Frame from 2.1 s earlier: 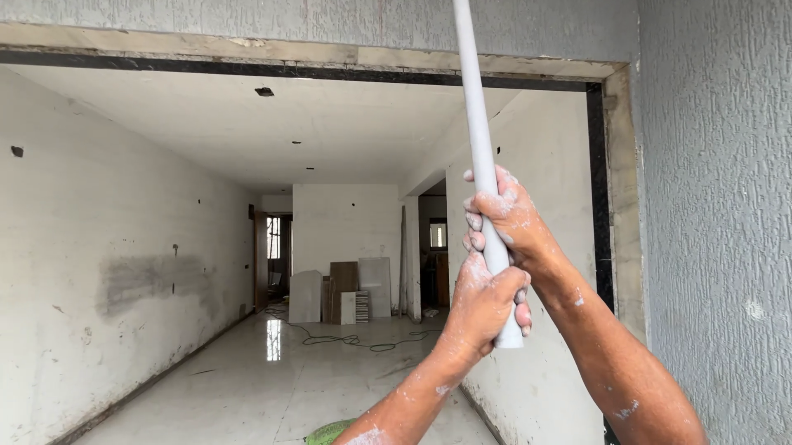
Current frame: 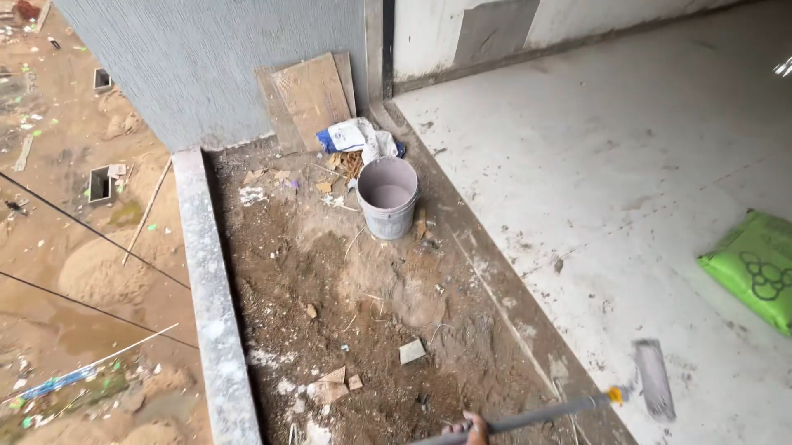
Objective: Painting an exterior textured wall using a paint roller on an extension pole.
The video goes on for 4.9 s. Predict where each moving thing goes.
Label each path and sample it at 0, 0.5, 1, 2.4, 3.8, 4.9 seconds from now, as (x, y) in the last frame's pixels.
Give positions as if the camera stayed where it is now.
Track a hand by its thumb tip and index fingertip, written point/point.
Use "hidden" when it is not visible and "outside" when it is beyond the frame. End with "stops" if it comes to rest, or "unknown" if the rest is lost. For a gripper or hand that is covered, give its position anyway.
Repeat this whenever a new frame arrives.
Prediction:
paint roller on gray extension pole: (526, 419) (333, 333) (260, 259) (263, 253) (287, 292) (308, 328)
right hand: (464, 405)/(468, 415) (337, 307)/(342, 315) (310, 225)/(310, 227) (325, 225)/(324, 228) (336, 246)/(337, 247) (342, 268)/(344, 268)

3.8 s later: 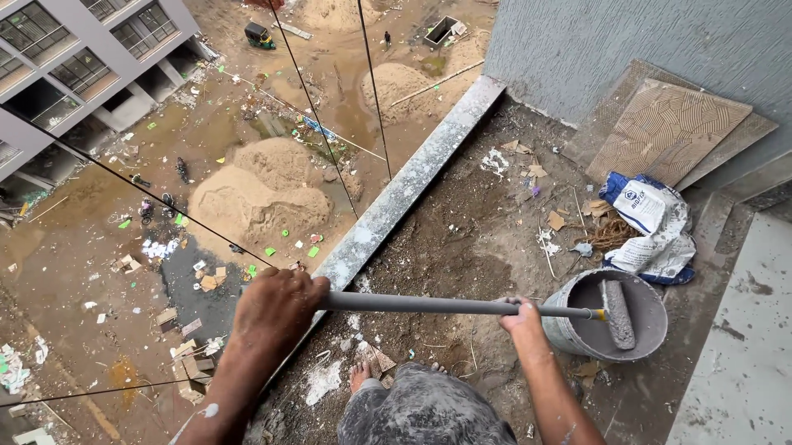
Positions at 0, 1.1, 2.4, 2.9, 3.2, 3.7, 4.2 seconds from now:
paint roller on gray extension pole: (433, 305) (413, 350) outside hidden hidden hidden hidden
left hand: (302, 293)/(298, 300) (259, 371)/(260, 372) unknown
right hand: (518, 295)/(516, 297) (498, 321)/(499, 324) outside unknown

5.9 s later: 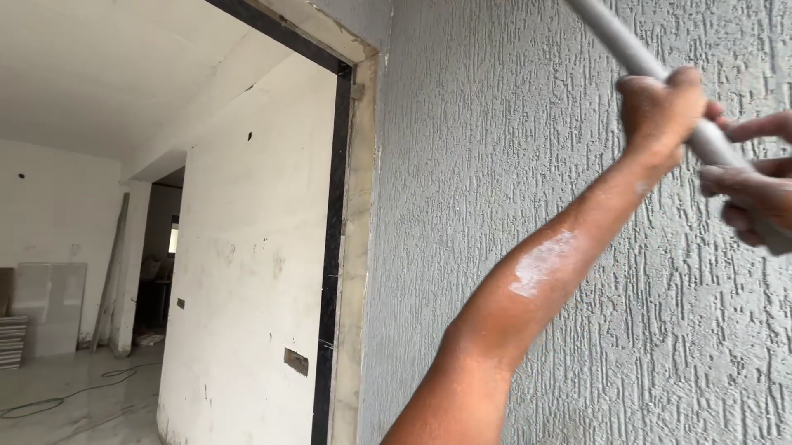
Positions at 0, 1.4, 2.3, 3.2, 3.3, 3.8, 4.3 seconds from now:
paint roller on gray extension pole: (625, 47) (504, 39) (575, 6) outside outside outside outside
left hand: (685, 76)/(665, 85) (566, 87)/(560, 98) (687, 62)/(643, 82) (504, 30)/(502, 43) (499, 34)/(495, 46) outside/(586, 17) outside
right hand: (711, 176)/(740, 141) (560, 186)/(585, 152) (703, 228)/(730, 183) (485, 153)/(522, 111) (479, 152)/(514, 111) (665, 233)/(699, 160) (640, 226)/(684, 142)

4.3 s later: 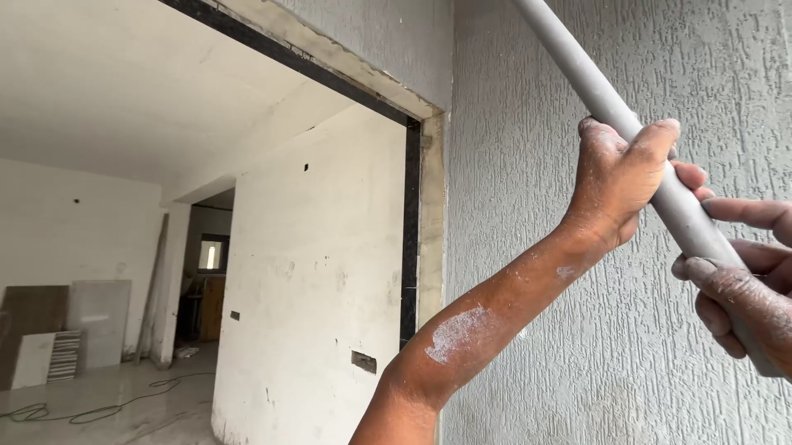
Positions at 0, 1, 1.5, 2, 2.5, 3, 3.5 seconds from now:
paint roller on gray extension pole: (582, 74) (471, 51) (589, 41) (638, 3) outside outside outside
left hand: (669, 120)/(650, 128) (559, 113)/(555, 127) (708, 97)/(671, 105) (771, 54)/(735, 81) (681, 34)/(675, 61) (755, 56)/(729, 88) (667, 73)/(631, 85)
right hand: (703, 260)/(724, 211) (565, 250)/(585, 201) (743, 271)/(775, 215) unknown

